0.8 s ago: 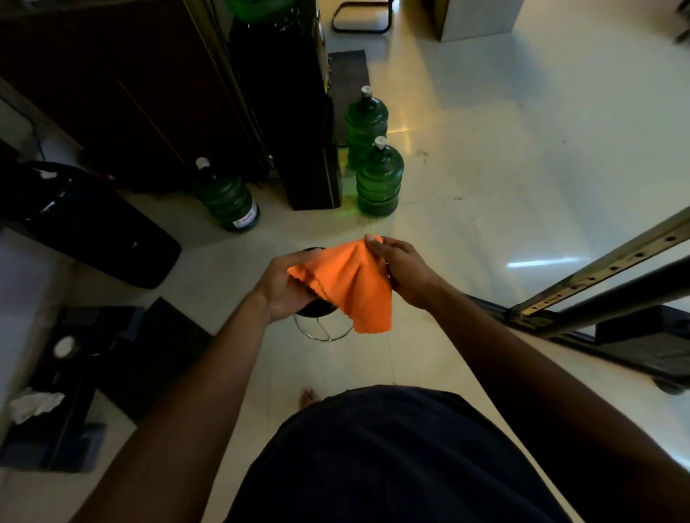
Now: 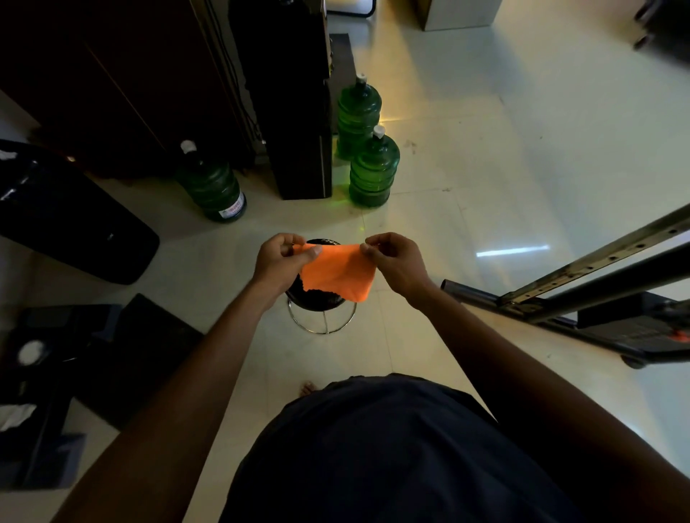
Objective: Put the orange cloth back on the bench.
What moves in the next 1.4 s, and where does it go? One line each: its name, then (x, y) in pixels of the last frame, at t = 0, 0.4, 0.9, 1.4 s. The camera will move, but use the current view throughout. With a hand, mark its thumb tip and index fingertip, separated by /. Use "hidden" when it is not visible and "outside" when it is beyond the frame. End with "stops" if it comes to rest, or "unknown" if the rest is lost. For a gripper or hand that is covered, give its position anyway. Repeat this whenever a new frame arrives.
orange cloth: (339, 270) (316, 269) (314, 257) (326, 244)
left hand: (318, 247)/(303, 243) (290, 260)/(290, 253) (289, 228)/(282, 228) (318, 242)/(318, 233)
right hand: (365, 247)/(368, 245) (349, 262)/(347, 253) (338, 224)/(341, 234) (354, 204)/(352, 215)

